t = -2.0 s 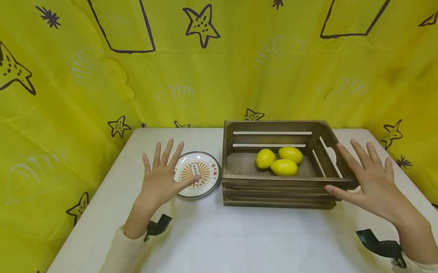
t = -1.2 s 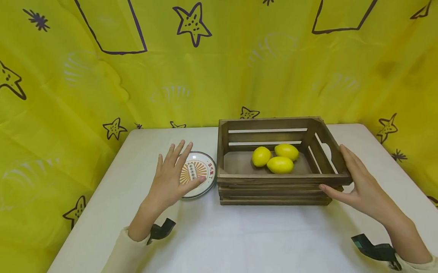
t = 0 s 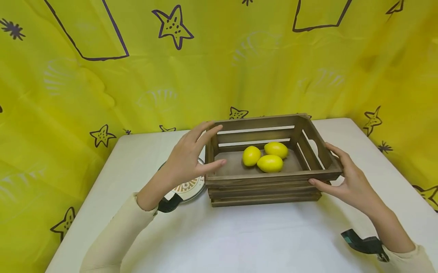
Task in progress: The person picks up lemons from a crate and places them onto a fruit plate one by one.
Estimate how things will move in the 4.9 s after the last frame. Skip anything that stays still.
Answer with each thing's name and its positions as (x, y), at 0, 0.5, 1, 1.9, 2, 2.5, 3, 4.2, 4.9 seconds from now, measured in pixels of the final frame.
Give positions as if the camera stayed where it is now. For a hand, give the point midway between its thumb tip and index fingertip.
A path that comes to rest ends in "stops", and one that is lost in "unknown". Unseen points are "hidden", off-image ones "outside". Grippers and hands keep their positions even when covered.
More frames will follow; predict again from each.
left hand: (227, 143) (247, 134) (259, 125) (285, 115) (287, 115) (289, 127) (292, 144) (281, 170) (282, 171)

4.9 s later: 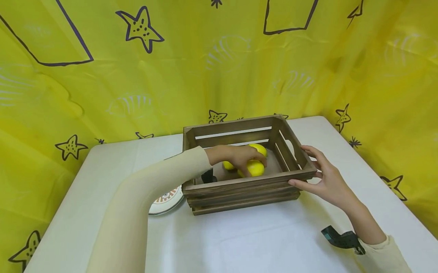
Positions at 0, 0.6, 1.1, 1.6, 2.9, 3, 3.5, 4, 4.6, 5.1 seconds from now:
yellow lemon: (254, 168) (258, 159) (260, 153) (257, 136) (203, 131) (197, 132) (170, 143) (158, 155) (161, 173) (163, 183)
left hand: (262, 173) (267, 163) (269, 155) (268, 138) (219, 130) (214, 131) (185, 139) (171, 150) (172, 170) (174, 180)

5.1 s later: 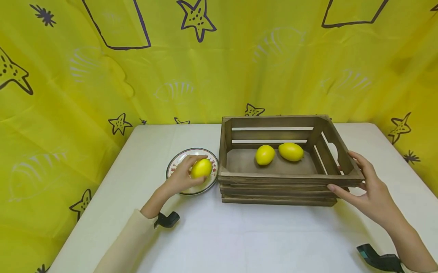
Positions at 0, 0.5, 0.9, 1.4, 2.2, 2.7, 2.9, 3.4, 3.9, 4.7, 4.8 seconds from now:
left hand: (210, 168) (209, 174) (208, 174) (207, 168) (222, 143) (252, 134) (261, 131) (286, 117) (312, 118) (330, 130) (329, 132)

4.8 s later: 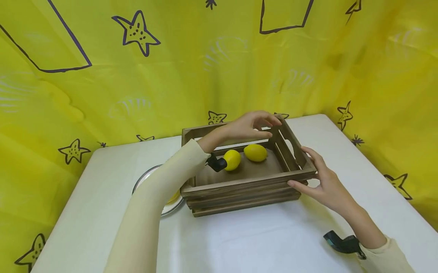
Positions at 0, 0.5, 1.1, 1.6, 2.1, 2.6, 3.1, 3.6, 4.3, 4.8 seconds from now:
yellow lemon: (255, 153) (255, 153) (256, 154) (256, 157) (257, 157) (259, 153) (262, 149) (263, 142) (265, 133) (259, 121)
left hand: (280, 130) (273, 145) (263, 156) (264, 158) (265, 158) (266, 155) (269, 151) (272, 144) (274, 133) (269, 122)

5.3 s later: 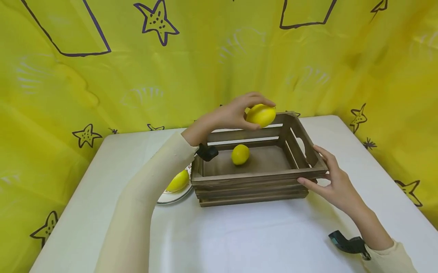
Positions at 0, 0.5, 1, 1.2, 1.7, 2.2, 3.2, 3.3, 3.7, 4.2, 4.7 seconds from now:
yellow lemon: (261, 116) (234, 117) (212, 122) (205, 124) (172, 132) (156, 142) (157, 162) (158, 164) (160, 166) (166, 167) (166, 167)
left hand: (271, 116) (247, 117) (230, 122) (224, 124) (200, 129) (183, 139) (172, 159) (173, 161) (175, 163) (175, 162) (173, 152)

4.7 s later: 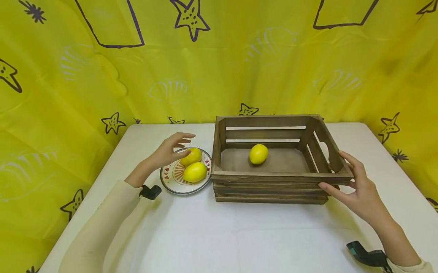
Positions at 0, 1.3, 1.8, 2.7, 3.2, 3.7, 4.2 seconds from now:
left hand: (195, 145) (234, 137) (250, 135) (277, 123) (290, 119) (297, 125) (290, 137)

